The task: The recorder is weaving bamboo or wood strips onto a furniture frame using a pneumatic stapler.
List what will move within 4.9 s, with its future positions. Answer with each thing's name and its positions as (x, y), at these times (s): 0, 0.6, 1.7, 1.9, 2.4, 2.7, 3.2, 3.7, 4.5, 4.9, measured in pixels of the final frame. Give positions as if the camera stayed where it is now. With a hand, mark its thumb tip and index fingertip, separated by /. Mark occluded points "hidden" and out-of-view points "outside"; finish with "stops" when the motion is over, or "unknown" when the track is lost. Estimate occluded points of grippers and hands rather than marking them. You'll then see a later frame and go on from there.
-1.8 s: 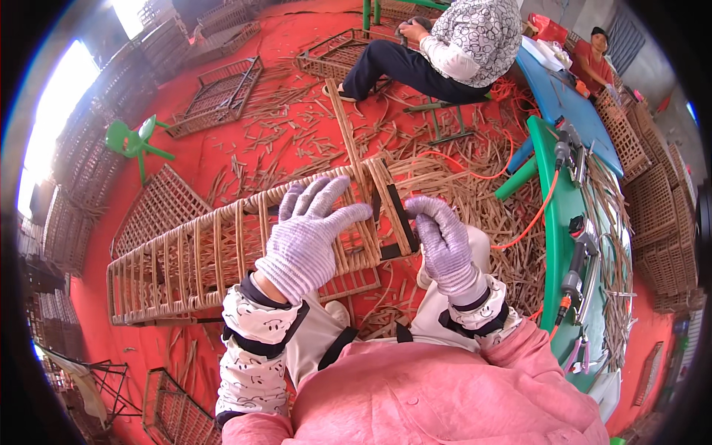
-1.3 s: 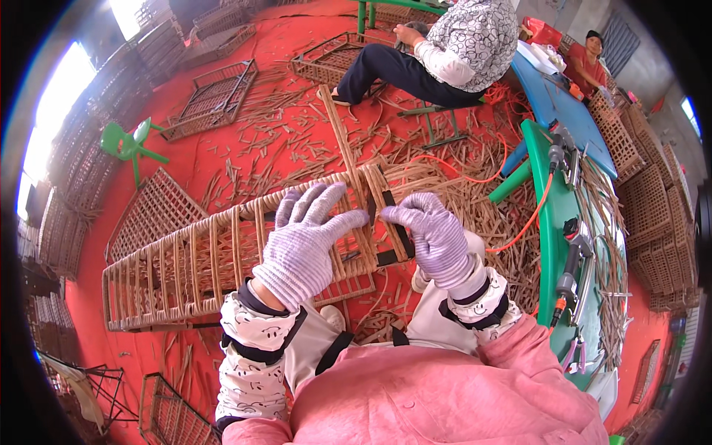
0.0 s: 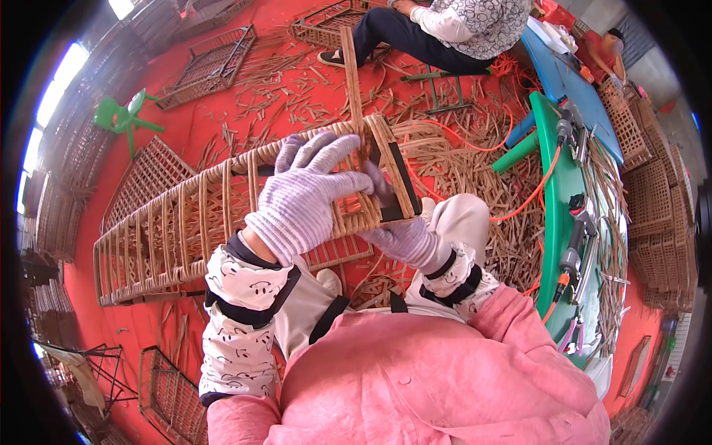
long woven wicker furniture frame: (228, 220) (235, 205) (218, 218) (230, 210) (240, 220) (247, 215) (260, 209) (257, 215) (223, 220) (223, 211)
flat brown weaving strip: (356, 106) (385, 237) (412, 298) (403, 226) (386, 217) (367, 141) (361, 160) (391, 238) (382, 242) (383, 237)
left hand: (335, 193)/(362, 183) (322, 174)/(359, 160) (365, 230)/(375, 209) (380, 222)/(380, 187) (390, 231)/(375, 200) (387, 225)/(378, 202) (386, 229)/(383, 206) (376, 227)/(385, 193) (367, 240)/(365, 199) (379, 237)/(375, 207)
right hand: (360, 218)/(364, 180) (388, 253)/(389, 273) (400, 259)/(395, 269) (423, 214)/(410, 220) (376, 134)/(373, 173) (420, 106)/(400, 127) (371, 221)/(361, 196) (384, 263)/(382, 278) (381, 266)/(375, 270) (380, 257)/(379, 271)

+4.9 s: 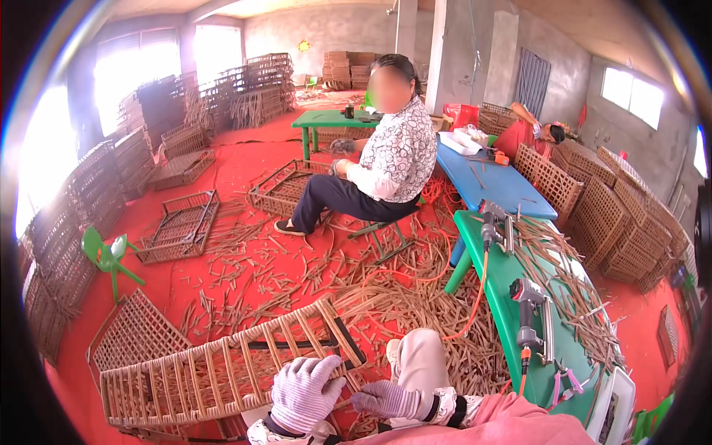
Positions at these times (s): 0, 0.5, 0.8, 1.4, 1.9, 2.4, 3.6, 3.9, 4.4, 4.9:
long woven wicker furniture frame: (228, 373) (230, 374) (240, 366) (249, 373) (239, 361) (228, 375) (250, 370) (253, 376) (258, 372) (259, 372)
flat brown weaving strip: (352, 382) (355, 384) (355, 378) (360, 379) (362, 374) (356, 383) (354, 374) (340, 374) (338, 368) (355, 379)
left hand: (343, 381)/(335, 362) (345, 384)/(338, 357) (341, 378)/(337, 352) (337, 388)/(328, 372) (342, 376)/(332, 360) (340, 385)/(314, 338) (335, 379)/(317, 333) (348, 386)/(338, 353) (340, 376)/(335, 352) (343, 377)/(338, 359)
right hand: (352, 396)/(356, 407) (352, 399)/(356, 409) (358, 396)/(357, 403) (356, 391)/(361, 407) (361, 391)/(362, 402) (354, 392)/(362, 408) (359, 382)/(365, 402) (345, 384)/(342, 393) (345, 383)/(348, 398) (360, 389)/(364, 405)

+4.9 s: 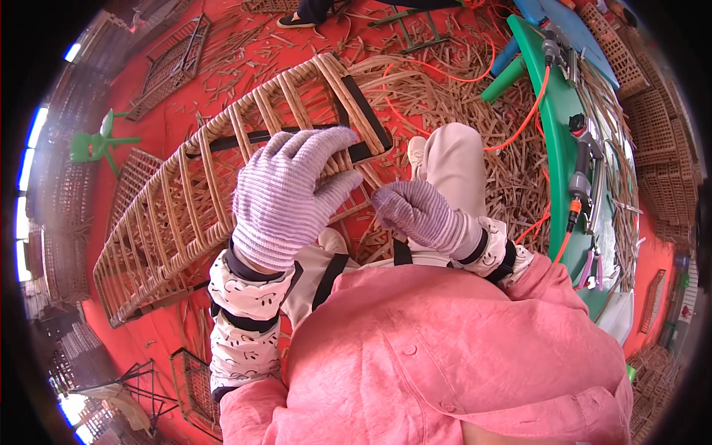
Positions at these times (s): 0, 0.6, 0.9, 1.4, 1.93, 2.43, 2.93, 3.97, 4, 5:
long woven wicker furniture frame: (218, 181) (214, 193) (212, 199) (210, 193) (222, 187) (222, 191) stops
flat brown weaving strip: (370, 178) (392, 196) (368, 150) (358, 118) (401, 189) (387, 175) (394, 179) (377, 127) (379, 127) (379, 147)
left hand: (353, 175)/(346, 142) (351, 177)/(351, 142) (352, 176)/(337, 133) (364, 169)/(348, 134) (361, 173)/(350, 136) (369, 165)/(347, 142) (383, 154)/(351, 142) (397, 153)/(357, 138) (397, 152)/(356, 139) (379, 165)/(354, 142)
right hand: (377, 194)/(381, 220) (388, 232)/(400, 237) (360, 158)/(399, 143) (348, 88)/(351, 73) (384, 166)/(372, 175) (376, 121)/(387, 103) (354, 115)/(367, 88) (372, 112)/(367, 100) (375, 111)/(369, 100) (371, 151)/(372, 144)

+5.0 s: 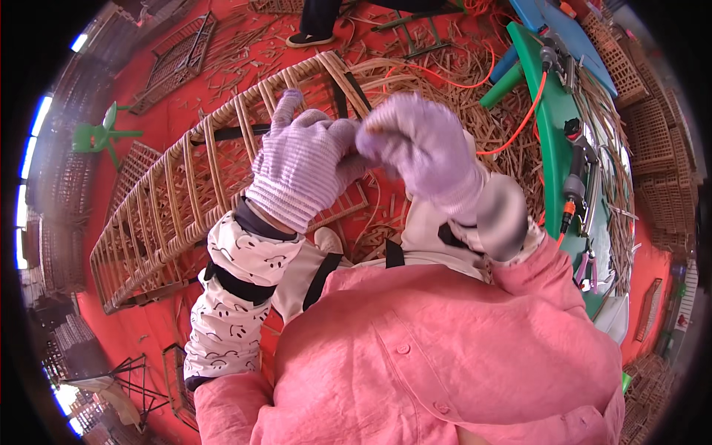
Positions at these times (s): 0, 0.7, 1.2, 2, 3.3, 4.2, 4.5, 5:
long woven wicker furniture frame: (217, 176) (239, 143) (266, 111) (223, 149) (195, 167) (222, 164) (249, 141) (255, 134)
grey pneumatic stapler with red cap: (586, 163) (586, 163) (586, 161) (557, 92) (141, 202) (590, 155) (583, 146) (583, 146)
left hand: (373, 159)/(349, 136) (376, 140)/(369, 129) (340, 128)/(344, 133) (357, 115)/(353, 116) (371, 109)/(362, 111) (348, 170)/(348, 121) (317, 166)/(334, 136) (313, 147)/(326, 119)
right hand: (364, 142)/(366, 136) (535, 127)/(534, 126) (580, 159)/(592, 149) (600, 152)/(589, 139) (502, 189)/(501, 166) (582, 155)/(589, 159) (613, 168)/(610, 173) (575, 278)/(585, 273)

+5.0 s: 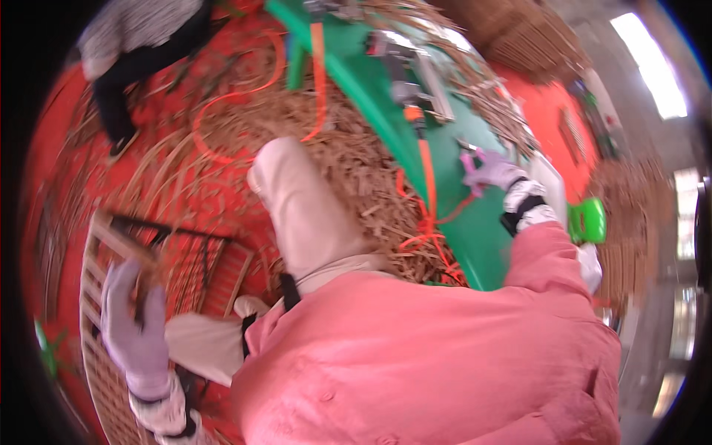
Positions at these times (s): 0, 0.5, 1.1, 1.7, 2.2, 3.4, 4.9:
long woven wicker furniture frame: (111, 311) (104, 354) (105, 360) (107, 368) (112, 370) (94, 347) (126, 398)
pink-handled shears: (472, 165) (496, 131) (139, 257) (370, 83) hidden (478, 176) (478, 176)
left hand: (147, 289)/(137, 261) (137, 264)/(140, 249) (135, 263)/(136, 245) (153, 304)/(120, 290) (165, 294)/(138, 283) (132, 283)/(90, 249) (171, 334)/(154, 332)
right hand: (478, 183)/(486, 170) (509, 133)/(498, 111) (206, 202)/(170, 174) (389, 97)/(389, 61) (461, 120)/(472, 103) (164, 241)/(140, 208) (115, 240)/(118, 223)

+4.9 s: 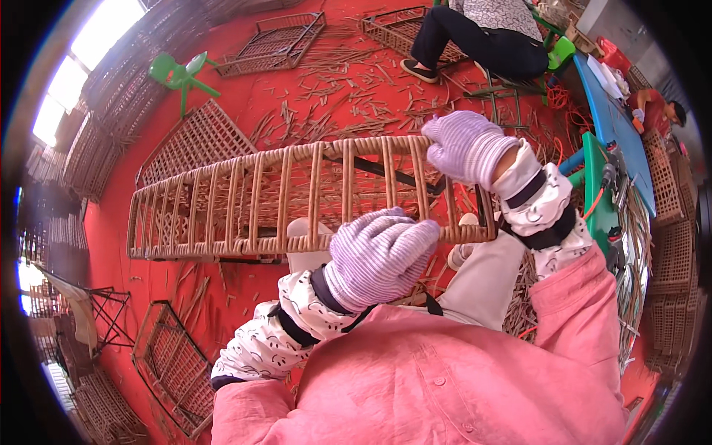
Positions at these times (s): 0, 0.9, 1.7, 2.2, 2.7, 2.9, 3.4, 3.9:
long woven wicker furniture frame: (300, 200) (277, 218) (347, 155) (360, 179) (299, 160) (283, 175) (273, 161) (373, 129)
left hand: (426, 242)/(434, 228) (432, 270)/(441, 249) (406, 206)/(407, 200) (400, 231)/(403, 223) (127, 216)/(123, 212) (137, 242)/(149, 234) (140, 183)/(158, 171) (208, 142)/(229, 146)
right hand: (437, 148)/(441, 142) (449, 156)/(432, 156) (489, 130)/(475, 129) (460, 123)/(441, 145) (441, 163)/(458, 120) (428, 199)/(411, 154) (517, 145)/(504, 111) (547, 152)/(563, 119)

